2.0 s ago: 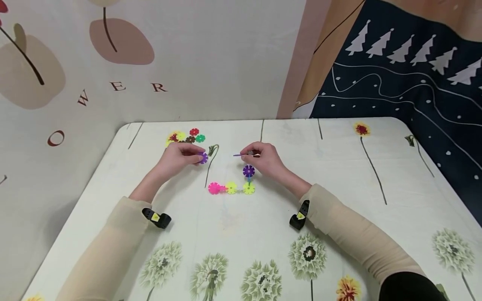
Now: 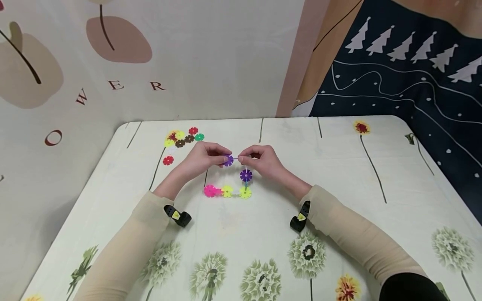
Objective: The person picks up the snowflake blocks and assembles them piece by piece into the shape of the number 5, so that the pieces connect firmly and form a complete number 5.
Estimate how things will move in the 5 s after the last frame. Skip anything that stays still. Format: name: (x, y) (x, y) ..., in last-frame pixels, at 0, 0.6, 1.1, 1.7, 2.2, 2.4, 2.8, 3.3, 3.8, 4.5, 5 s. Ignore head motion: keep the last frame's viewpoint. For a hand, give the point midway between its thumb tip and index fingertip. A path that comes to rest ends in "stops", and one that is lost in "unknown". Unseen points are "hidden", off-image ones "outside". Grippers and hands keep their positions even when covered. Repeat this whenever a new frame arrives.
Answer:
red snowflake block: (168, 161) (168, 161) (168, 161) (168, 161) (168, 161) (168, 161) (168, 161) (168, 161) (168, 159) (174, 162) (200, 161)
left hand: (222, 156) (223, 157) (222, 162) (218, 156) (219, 155) (219, 154) (216, 156) (175, 151) (161, 160) (168, 163) (193, 160)

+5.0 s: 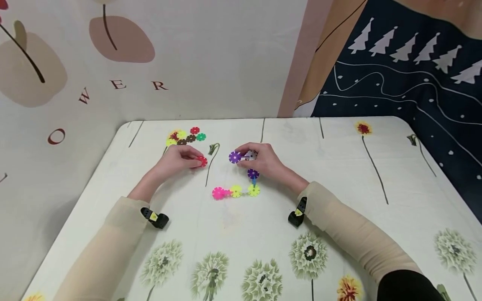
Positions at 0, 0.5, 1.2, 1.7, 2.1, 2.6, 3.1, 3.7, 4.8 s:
multicolored snowflake block chain: (254, 182) (254, 183) (255, 184) (255, 185) (255, 186) (259, 184) (262, 185) (268, 182) (269, 184)
purple snowflake block: (235, 157) (235, 158) (236, 157) (235, 159) (234, 162) (236, 163) (237, 167) stops
red snowflake block: (202, 161) (221, 155) (225, 156) (226, 157) (225, 158) (228, 160) (229, 165) (231, 168) (230, 162)
left hand: (194, 160) (212, 154) (215, 156) (215, 156) (217, 157) (218, 160) (219, 165) (221, 169) (221, 162)
right hand: (230, 159) (230, 160) (231, 159) (230, 160) (229, 163) (230, 164) (231, 167) (232, 170) (226, 164)

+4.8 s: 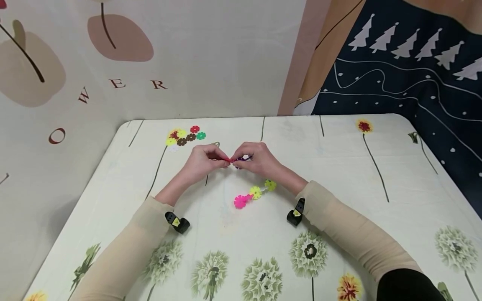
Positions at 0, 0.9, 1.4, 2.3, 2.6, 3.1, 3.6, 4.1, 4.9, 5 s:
yellow snowflake block: (171, 141) (171, 141) (170, 141) (174, 147) (191, 152) (216, 159) (224, 160) (225, 160) (226, 164) (226, 165)
left hand: (220, 161) (164, 138) (164, 141) (165, 144) (183, 148) (208, 156) (216, 157) (218, 157) (219, 160) (219, 162)

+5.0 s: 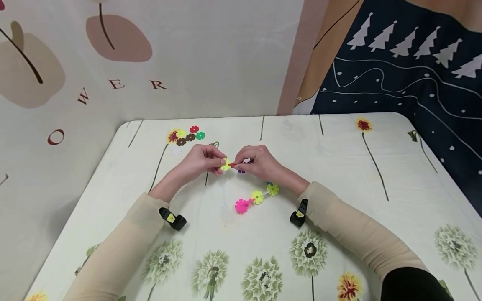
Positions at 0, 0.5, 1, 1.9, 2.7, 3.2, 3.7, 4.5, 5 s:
multicolored snowflake block chain: (270, 185) (274, 184) (266, 189) (272, 188) (283, 164) stops
purple snowflake block: (241, 171) (244, 167) (246, 163) (248, 164) stops
red snowflake block: (232, 165) (235, 164) (239, 163) (242, 163) stops
yellow snowflake block: (226, 165) (228, 165) (230, 164) (234, 166) stops
white snowflake block: hidden hidden hidden hidden (173, 149) (177, 152) (192, 157) (215, 160) (224, 163)
left hand: (218, 161) (219, 163) (219, 163) (198, 153) (169, 150) (171, 152) (182, 155) (209, 158) (215, 162)

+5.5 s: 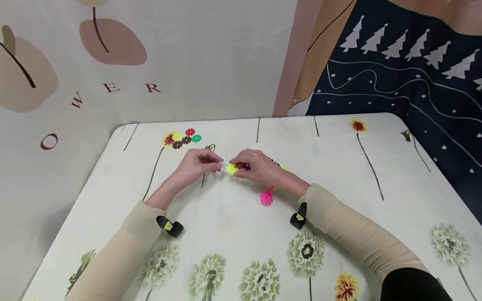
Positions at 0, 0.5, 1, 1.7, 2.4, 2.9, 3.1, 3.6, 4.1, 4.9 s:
multicolored snowflake block chain: (278, 165) (278, 165) (274, 188) (276, 158) (276, 157) (275, 157) (275, 156) (274, 152) (274, 148) (276, 146)
yellow snowflake block: (231, 169) (232, 172) (233, 174) (235, 173) (238, 176) (239, 177) (240, 178) (241, 176) (243, 175) (245, 171)
white snowflake block: (223, 166) (224, 169) (225, 172) (228, 174) (230, 177) (231, 179) (232, 179) (234, 180) (236, 177) (237, 173)
brown snowflake block: (177, 145) (177, 145) (177, 145) (177, 145) (177, 145) (177, 145) (178, 144) (182, 151) (203, 162) (227, 173)
left hand: (215, 164) (214, 169) (215, 172) (217, 172) (192, 152) (170, 142) (170, 143) (174, 150) (193, 161) (217, 170)

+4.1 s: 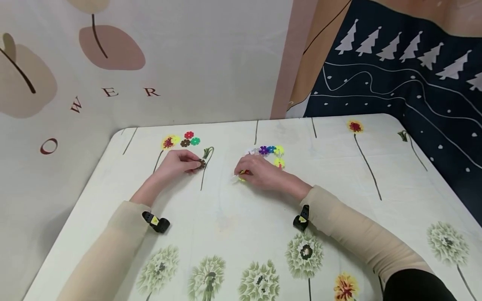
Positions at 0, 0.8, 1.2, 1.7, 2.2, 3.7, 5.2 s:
brown snowflake block: (202, 164) (225, 174) (228, 176) (229, 176) (229, 176) (231, 175) (234, 180)
left hand: (192, 163) (216, 172) (219, 174) (221, 174) (221, 174) (211, 169) (169, 138)

